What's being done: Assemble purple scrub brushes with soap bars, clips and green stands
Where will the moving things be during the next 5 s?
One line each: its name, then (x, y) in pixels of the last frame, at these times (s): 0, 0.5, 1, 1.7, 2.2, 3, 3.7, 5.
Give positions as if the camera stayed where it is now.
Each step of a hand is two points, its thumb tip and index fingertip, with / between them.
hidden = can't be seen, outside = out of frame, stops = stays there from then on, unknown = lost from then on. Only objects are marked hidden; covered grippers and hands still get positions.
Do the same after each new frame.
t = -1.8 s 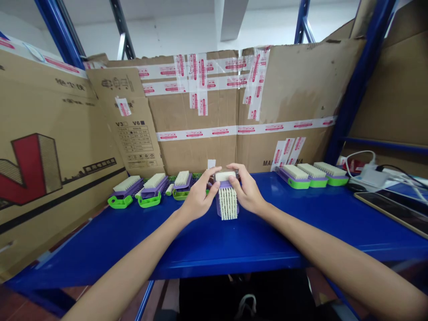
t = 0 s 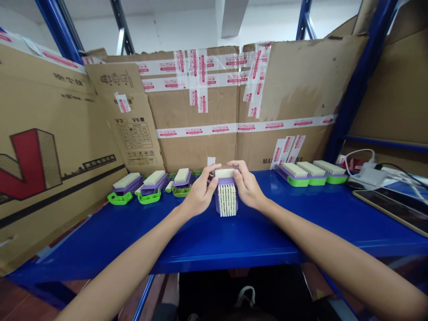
purple scrub brush with clear cap: (227, 194) (227, 194) (227, 195) (226, 197) (226, 197) (226, 198) (225, 197) (207, 176)
left hand: (217, 179)/(220, 166) (216, 177)/(219, 166) (218, 179)/(219, 166) (217, 180)/(218, 166) (217, 180)/(218, 166) (216, 180)/(218, 167) (217, 180)/(217, 167) (207, 168)/(192, 160)
right hand: (233, 170)/(227, 167) (234, 168)/(227, 167) (229, 172)/(226, 166) (229, 173)/(225, 166) (229, 174)/(225, 167) (228, 174)/(227, 164) (228, 175)/(228, 164) (207, 207)/(217, 161)

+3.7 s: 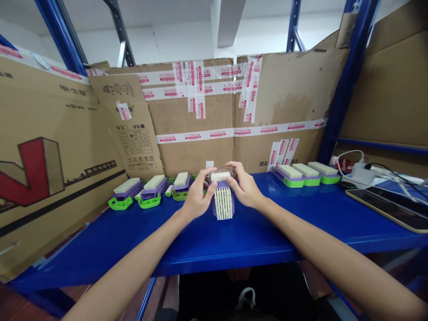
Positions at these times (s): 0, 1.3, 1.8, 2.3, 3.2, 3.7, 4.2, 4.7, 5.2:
purple scrub brush with clear cap: (223, 198) (206, 178) (216, 175) (224, 169) (267, 172) (266, 173) (268, 173) stops
left hand: (215, 183)/(216, 170) (205, 171)/(191, 164) (211, 178)/(199, 166) (209, 176)/(198, 162) (213, 181)/(210, 170) (210, 180)/(206, 169) (208, 179)/(209, 174) (224, 194)/(223, 199) (237, 208)/(237, 208)
right hand: (226, 178)/(225, 167) (207, 209)/(215, 164) (220, 191)/(220, 159) (227, 182)/(229, 154) (265, 175)/(269, 167) (266, 174)/(271, 169) (257, 167)/(262, 166) (251, 182)/(257, 183) (248, 182)/(252, 185)

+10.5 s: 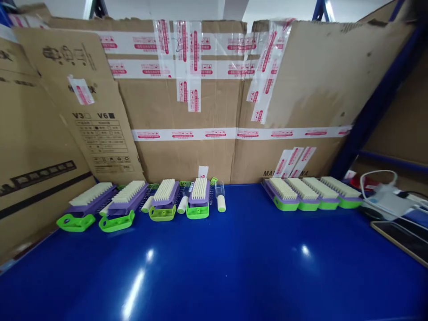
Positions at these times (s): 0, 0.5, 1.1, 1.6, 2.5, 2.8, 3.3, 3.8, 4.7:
purple scrub brush: (199, 191) (199, 191) (199, 191) (199, 191) (199, 191) (199, 191) (199, 191) (202, 196) (202, 199)

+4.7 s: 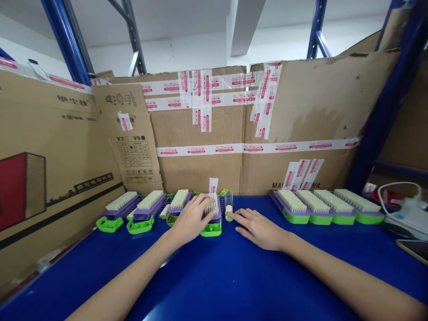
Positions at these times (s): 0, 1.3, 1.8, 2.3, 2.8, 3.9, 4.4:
green plastic stand: (211, 230) (211, 230) (211, 230) (211, 230) (210, 229) (224, 246) (227, 263)
white soap bar: (229, 212) (233, 212) (239, 212) (240, 213) (240, 213) (241, 223) (241, 223)
left hand: (215, 210)/(217, 202) (216, 212)/(219, 201) (214, 207)/(216, 200) (210, 204)/(212, 197) (222, 224)/(217, 219) (235, 257)/(235, 241) (233, 287)/(236, 256)
right hand: (236, 228)/(224, 215) (237, 227)/(228, 215) (241, 220)/(239, 215) (241, 220)/(238, 210) (241, 221)/(238, 209) (242, 235)/(232, 215) (244, 233)/(231, 216)

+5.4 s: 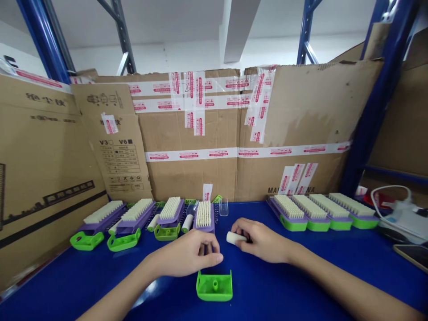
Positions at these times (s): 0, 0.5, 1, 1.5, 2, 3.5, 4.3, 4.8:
white soap bar: (236, 239) (231, 257) (233, 264) (233, 266) (234, 269) stops
clear plastic clip: (223, 207) (223, 207) (223, 207) (223, 207) (223, 207) (227, 210) (230, 212) (240, 226)
right hand: (238, 242)/(234, 238) (239, 264)/(228, 257) (240, 272)/(228, 262) (240, 275)/(228, 264) (237, 274)/(227, 262) (231, 227)/(224, 210) (231, 225)/(228, 205) (246, 234)/(235, 213)

